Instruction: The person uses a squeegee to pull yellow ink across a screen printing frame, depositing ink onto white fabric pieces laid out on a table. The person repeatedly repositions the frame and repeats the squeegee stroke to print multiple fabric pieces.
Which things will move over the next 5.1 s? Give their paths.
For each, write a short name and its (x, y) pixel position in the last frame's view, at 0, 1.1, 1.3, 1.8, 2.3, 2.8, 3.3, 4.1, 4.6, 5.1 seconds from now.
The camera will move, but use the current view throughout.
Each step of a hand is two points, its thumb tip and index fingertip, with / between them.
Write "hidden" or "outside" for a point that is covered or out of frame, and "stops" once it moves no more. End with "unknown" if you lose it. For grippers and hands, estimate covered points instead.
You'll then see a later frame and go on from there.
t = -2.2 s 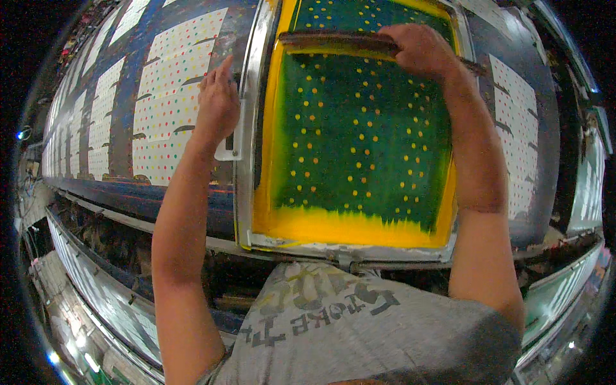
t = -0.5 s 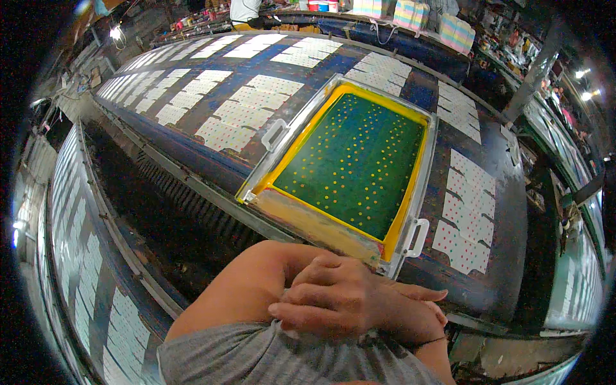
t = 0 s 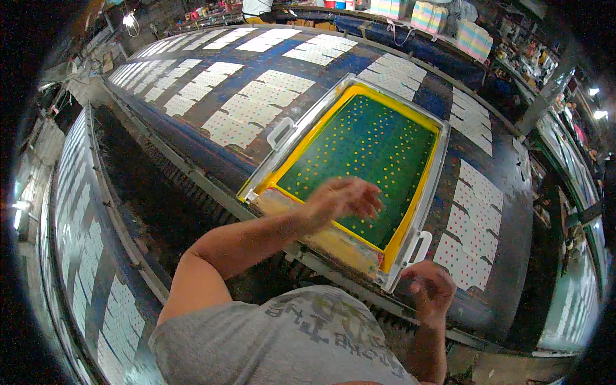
screen printing frame with green mesh and white handles: (358, 168) (385, 165) (414, 183) (465, 227) (470, 232) (458, 232) stops
wooden squeegee: (318, 234) (324, 238) (363, 254) (427, 297) (436, 302) (440, 303) (451, 292) (453, 292) (477, 193) (481, 157)
left hand: (357, 177)/(372, 193) (273, 126)/(272, 126) (303, 134)/(301, 133) (384, 188)/(368, 179) (392, 195)/(387, 194) (390, 198)/(383, 192) (411, 178)/(416, 169) (411, 178)/(416, 166) (405, 182)/(414, 168) (404, 183)/(412, 168)
right hand: (407, 286)/(413, 268) (441, 246)/(448, 235) (466, 257)/(471, 247) (496, 294)/(498, 288) (500, 299)/(502, 291) (447, 329)/(448, 314) (458, 300)/(454, 285) (458, 300)/(455, 285) (480, 197)/(477, 187) (487, 162)/(484, 152)

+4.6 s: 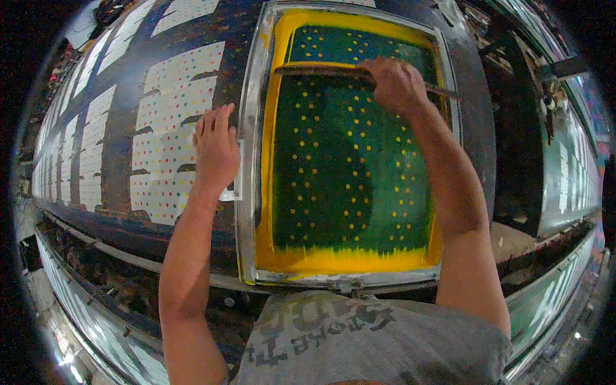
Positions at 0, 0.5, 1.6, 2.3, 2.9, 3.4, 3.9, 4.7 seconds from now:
screen printing frame with green mesh and white handles: (352, 142) (352, 142) (352, 142) (352, 142) (347, 140) (351, 138) (362, 131) (363, 206)
wooden squeegee: (364, 75) (361, 18) (363, 234) (356, 265) (350, 265) (347, 266) (369, 275) (418, 261)
left hand: (229, 130)/(229, 104) (226, 133)/(226, 108) (236, 111)/(234, 90) (220, 110)/(216, 94) (218, 163)/(208, 161) (226, 167)/(221, 170) (217, 173)/(216, 172) (264, 302)/(262, 298)
right hand: (373, 79)/(362, 65) (374, 21)/(365, 9) (376, 238)/(360, 225) (339, 283)/(345, 263) (414, 257)/(417, 245) (465, 230)/(465, 212) (502, 234)/(497, 205) (501, 134)/(483, 114)

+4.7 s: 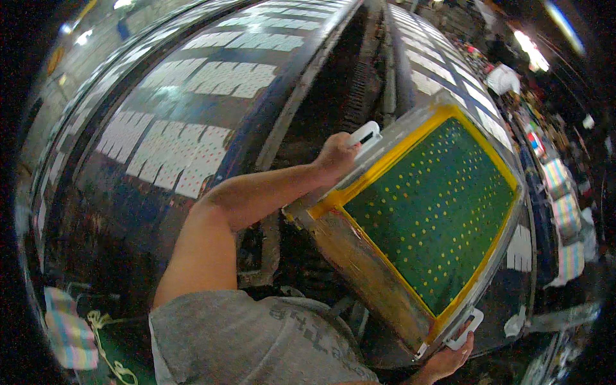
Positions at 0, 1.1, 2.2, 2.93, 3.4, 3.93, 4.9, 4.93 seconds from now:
screen printing frame with green mesh and white handles: (425, 219) (173, 166) (172, 181) (182, 172) (189, 190) (194, 180) (195, 172) (193, 171)
wooden squeegee: (371, 279) (188, 234) (221, 191) (234, 175) (234, 173) (231, 172) (209, 164) (202, 163)
left hand: (359, 149)/(353, 151) (111, 239)/(113, 237) (147, 266)/(147, 265) (152, 249)/(157, 253) (155, 248)/(159, 251) (147, 239)/(145, 243) (148, 230)/(146, 232) (148, 230)/(146, 232)
right hand: (471, 348)/(475, 333) (275, 147)/(268, 138) (248, 111)/(240, 114) (256, 106)/(248, 108) (254, 129)/(242, 118) (252, 148)/(236, 150) (216, 151)/(202, 159) (209, 149)/(196, 157)

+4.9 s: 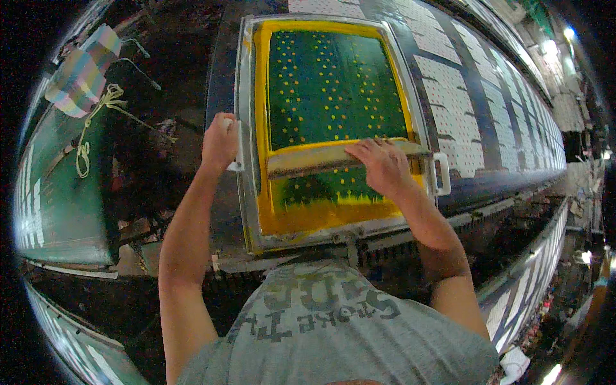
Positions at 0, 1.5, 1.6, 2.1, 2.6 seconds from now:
screen printing frame with green mesh and white handles: (334, 117) (328, 125) (329, 126) (336, 126) (342, 130)
wooden squeegee: (346, 158) (338, 120) (341, 144) (353, 220) (347, 218)
left hand: (232, 121)/(230, 117) (226, 123)/(222, 121) (226, 121)/(221, 120) (230, 135)/(221, 142) (226, 140)/(221, 143)
right hand: (367, 161)/(350, 147) (359, 119)/(344, 111) (365, 144)/(349, 136) (367, 226)/(357, 211) (424, 170)/(437, 151)

